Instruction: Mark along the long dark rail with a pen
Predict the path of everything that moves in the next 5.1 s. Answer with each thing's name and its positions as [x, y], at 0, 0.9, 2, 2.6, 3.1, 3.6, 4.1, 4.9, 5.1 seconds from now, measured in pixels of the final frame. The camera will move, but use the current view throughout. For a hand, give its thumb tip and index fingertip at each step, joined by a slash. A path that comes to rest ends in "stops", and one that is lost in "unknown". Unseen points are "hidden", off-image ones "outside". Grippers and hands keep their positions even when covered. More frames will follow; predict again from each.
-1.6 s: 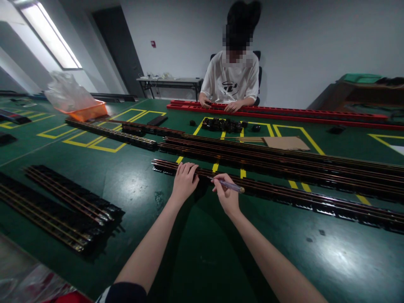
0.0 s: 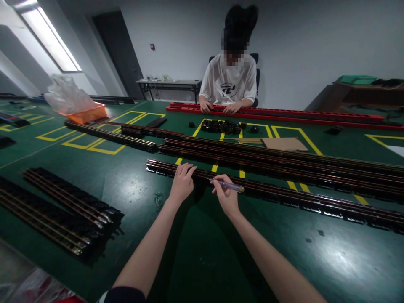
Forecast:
long dark rail with copper strips: [284, 196] [282, 196] [278, 194] [276, 194] [274, 193] [273, 193] [273, 192] [270, 192] [268, 192]
left hand: [189, 177]/[197, 168] [199, 177]/[200, 169] [195, 176]/[200, 169] [193, 176]/[199, 169] [190, 176]/[198, 168] [198, 180]/[201, 169] [201, 178]/[200, 169] [196, 176]/[200, 168] [195, 176]/[200, 168]

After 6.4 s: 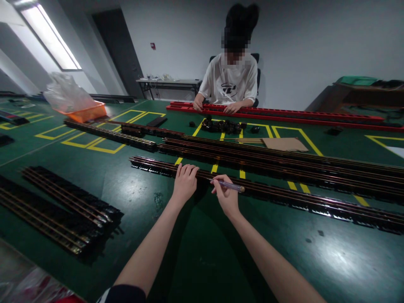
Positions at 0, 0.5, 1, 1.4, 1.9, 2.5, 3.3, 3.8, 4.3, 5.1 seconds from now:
long dark rail with copper strips: [267, 192] [265, 191] [264, 191] [264, 191] [263, 191] [261, 190] stops
left hand: [193, 176]/[199, 169] [191, 175]/[199, 168] [191, 178]/[200, 168] [201, 179]/[200, 169] [201, 178]/[200, 168] [198, 176]/[201, 169] [195, 176]/[201, 169] [195, 177]/[201, 170] [193, 175]/[200, 170] [200, 179]/[201, 171]

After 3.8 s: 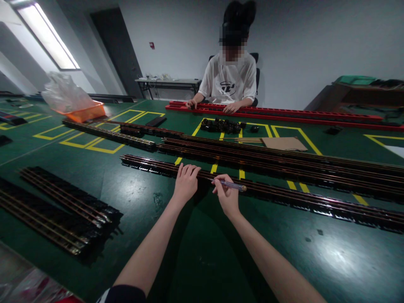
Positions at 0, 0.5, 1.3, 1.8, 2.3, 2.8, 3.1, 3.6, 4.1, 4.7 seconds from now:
light purple pen: [230, 185] [230, 185] [235, 188] [239, 186] stops
left hand: [194, 176]/[201, 169] [193, 175]/[200, 169] [200, 178]/[200, 170] [203, 179]/[199, 170] [203, 178]/[199, 169] [203, 179]/[199, 169] [202, 178]/[200, 169] [202, 178]/[200, 169] [202, 178]/[203, 170] [198, 176]/[204, 170]
right hand: [215, 179]/[214, 181] [213, 179]/[213, 180] [219, 182]/[218, 182] [223, 181]/[222, 182] stops

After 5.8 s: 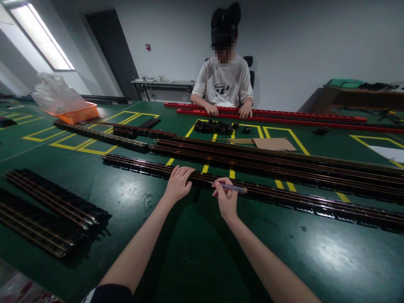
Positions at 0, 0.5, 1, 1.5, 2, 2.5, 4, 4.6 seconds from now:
long dark rail with copper strips: [241, 187] [240, 187] [240, 187] [238, 186] [236, 187] [233, 186] stops
left hand: [188, 179]/[195, 171] [196, 180]/[194, 171] [195, 178]/[195, 171] [193, 178]/[195, 171] [191, 177]/[196, 171] [188, 177]/[196, 170] [200, 182]/[195, 172] [197, 179]/[195, 172]

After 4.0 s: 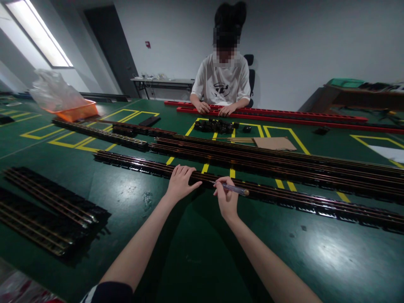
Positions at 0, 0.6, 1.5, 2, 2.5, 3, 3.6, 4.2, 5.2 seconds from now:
long dark rail with copper strips: [232, 185] [231, 185] [229, 185] [228, 184] [227, 184] [227, 184] [224, 183] stops
left hand: [200, 181]/[195, 171] [197, 178]/[196, 171] [194, 177]/[198, 170] [193, 177]/[199, 170] [192, 176]/[198, 171] [192, 177]/[198, 171] [188, 176]/[198, 170] [187, 176]/[196, 170] [191, 179]/[197, 171]

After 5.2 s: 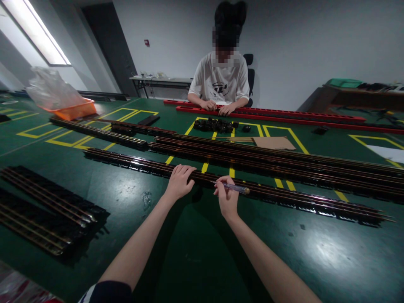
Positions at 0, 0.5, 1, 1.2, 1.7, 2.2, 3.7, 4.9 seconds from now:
long dark rail with copper strips: [222, 182] [220, 182] [220, 181] [219, 181] [219, 181] [216, 181] [211, 180] [209, 180]

